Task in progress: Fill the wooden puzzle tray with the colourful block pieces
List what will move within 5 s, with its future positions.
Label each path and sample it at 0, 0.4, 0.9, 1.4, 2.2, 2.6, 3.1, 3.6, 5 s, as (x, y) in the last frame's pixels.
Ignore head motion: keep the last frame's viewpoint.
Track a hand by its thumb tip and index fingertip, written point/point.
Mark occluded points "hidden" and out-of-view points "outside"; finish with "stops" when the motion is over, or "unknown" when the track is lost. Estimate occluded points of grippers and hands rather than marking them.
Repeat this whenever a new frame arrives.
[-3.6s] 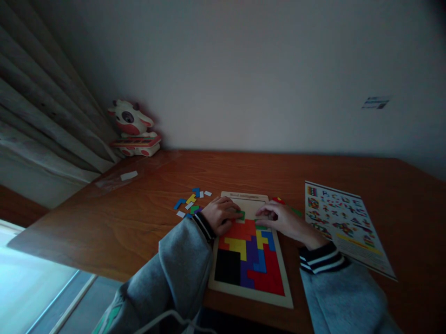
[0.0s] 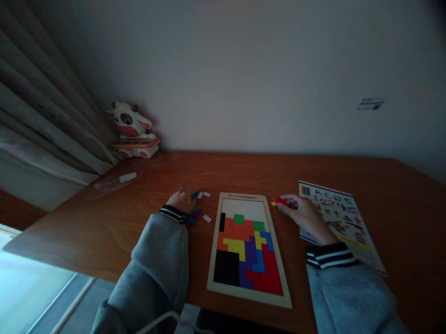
blue puzzle piece: (195, 195) (196, 194) (202, 194) (234, 210) (263, 218) (264, 223) stops
red puzzle piece: (281, 201) (280, 202) (280, 202) (280, 202) (280, 202) (280, 202) (280, 202) (278, 204) (252, 215)
left hand: (195, 199)/(201, 190) (196, 196)/(201, 191) (202, 197)/(206, 192) (236, 210)/(230, 206) (244, 230)/(249, 227) (244, 229)/(248, 228) (241, 223)/(247, 222) stops
right hand: (279, 203)/(280, 200) (283, 198)/(284, 197) (283, 194)/(283, 192) (254, 213)/(251, 208) (264, 217)/(261, 214) (263, 219)/(264, 220) (277, 206)/(279, 199) (277, 208)/(272, 202) (258, 214)/(251, 209)

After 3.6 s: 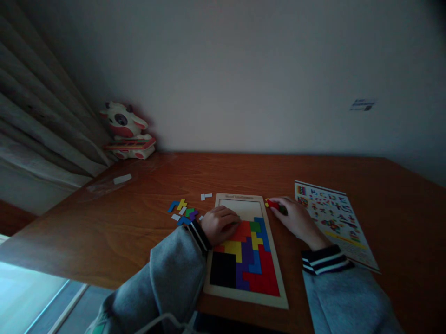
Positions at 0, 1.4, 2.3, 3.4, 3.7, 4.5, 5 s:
red puzzle piece: (274, 204) (248, 216) stops
green square piece: hidden (280, 208) (280, 208) (280, 210) (279, 212) (244, 221) (231, 202)
green square piece: (286, 213) (286, 213) (286, 213) (286, 212) (285, 212) (249, 221) (233, 202)
left hand: (238, 225)/(243, 224) (238, 225)/(245, 223) (233, 226)/(247, 224) (228, 216)/(240, 215) (226, 212)/(237, 211) (241, 226)/(243, 220) (227, 205)/(226, 203)
right hand: (273, 208)/(268, 202) (254, 215)/(247, 209) (277, 211)/(279, 203) (279, 212)/(278, 209) (278, 215)/(280, 209) (245, 223)/(245, 221) (269, 206)/(272, 201)

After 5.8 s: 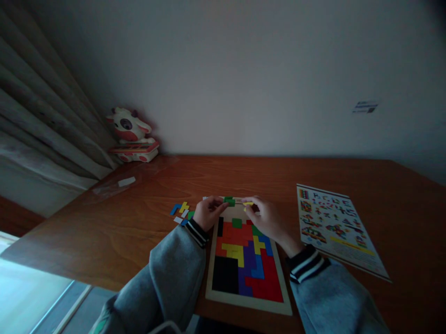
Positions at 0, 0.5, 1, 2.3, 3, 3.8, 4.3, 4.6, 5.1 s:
green square piece: (232, 202) (256, 199) (257, 208) stops
yellow T-shaped piece: (249, 203) (271, 201) (269, 213) hidden hidden hidden (269, 202) (265, 202) (259, 201)
green square piece: (192, 215) (192, 215) (192, 215) (192, 215) (194, 215) (218, 211) (234, 208) stops
left hand: (228, 204)/(224, 204) (225, 205)/(224, 209) (226, 217)/(232, 214) (186, 218)/(191, 209) (194, 218)/(198, 209) (232, 209)/(239, 207) (230, 217)/(234, 211) stops
right hand: (246, 206)/(241, 202) (262, 201)/(261, 202) (264, 214)/(259, 213) (274, 207)/(261, 201) (271, 206)/(260, 202) (269, 205)/(260, 201) (264, 204)/(268, 197) (261, 207)/(264, 201) (263, 204)/(263, 193)

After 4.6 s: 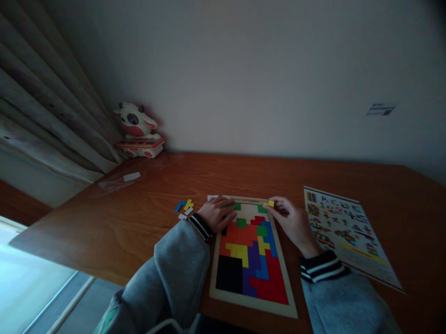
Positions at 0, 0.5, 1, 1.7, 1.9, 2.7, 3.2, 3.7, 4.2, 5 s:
yellow T-shaped piece: (271, 203) (264, 201) (259, 204) (241, 214) (244, 216) (248, 217) stops
yellow puzzle piece: (189, 204) (189, 204) (189, 204) (189, 204) (189, 204) (189, 204) (189, 204) (189, 204) (189, 204) (218, 210)
left hand: (234, 216)/(237, 209) (233, 213)/(238, 207) (240, 228)/(246, 227) (239, 229)/(245, 228) (240, 228)/(244, 228) (240, 231)/(247, 228) (241, 232)/(248, 228) (241, 233)/(248, 228) (221, 211)/(226, 207) (210, 210)/(212, 203)
right hand: (267, 207)/(270, 201) (269, 205)/(268, 194) (264, 208)/(260, 201) (248, 215)/(243, 214) (249, 214)/(243, 213) (257, 218)/(250, 215) (265, 208)/(260, 206) (263, 208)/(263, 207) (268, 206)/(267, 206) (266, 206)/(265, 205)

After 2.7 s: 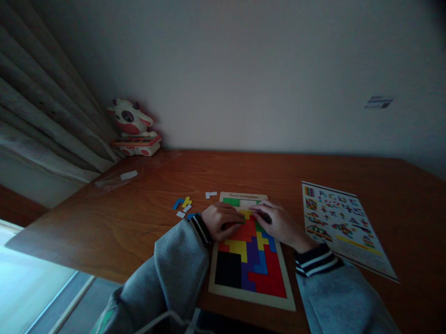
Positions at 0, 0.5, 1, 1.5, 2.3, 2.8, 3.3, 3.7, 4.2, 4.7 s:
yellow puzzle piece: (187, 201) (187, 201) (187, 201) (187, 201) (216, 206) (239, 210) (241, 213) (240, 211) (229, 199) (235, 200)
left hand: (238, 227)/(246, 224) (239, 228)/(247, 224) (239, 229)/(246, 224) (219, 208)/(224, 204) (208, 207)/(210, 200) (237, 216)/(240, 206) (239, 219)/(243, 210) (236, 216)/(239, 207) (226, 201)/(230, 200) (231, 204)/(230, 198)
right hand: (255, 214)/(249, 210) (263, 204)/(258, 202) (261, 204)/(261, 203) (266, 202)/(266, 201) (264, 201)/(263, 201) (249, 213)/(244, 208) (247, 217)/(240, 209) (248, 214)/(241, 206) (252, 210)/(246, 205) (255, 206)/(251, 201)

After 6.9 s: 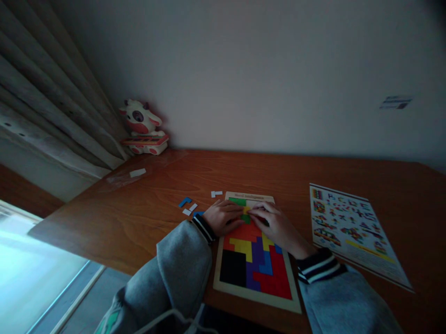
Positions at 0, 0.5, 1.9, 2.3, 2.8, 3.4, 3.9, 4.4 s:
left hand: (243, 223)/(247, 215) (238, 213)/(238, 206) (239, 220)/(244, 212) (239, 218)/(245, 208) (237, 215)/(247, 208) (214, 205)/(221, 197) (193, 211)/(196, 204) (202, 226)/(206, 217)
right hand: (253, 217)/(246, 214) (250, 215)/(241, 206) (257, 217)/(249, 214) (257, 217)/(250, 214) (257, 217)/(248, 214) (259, 214)/(252, 212) (258, 214)/(251, 211) (260, 213)/(254, 209)

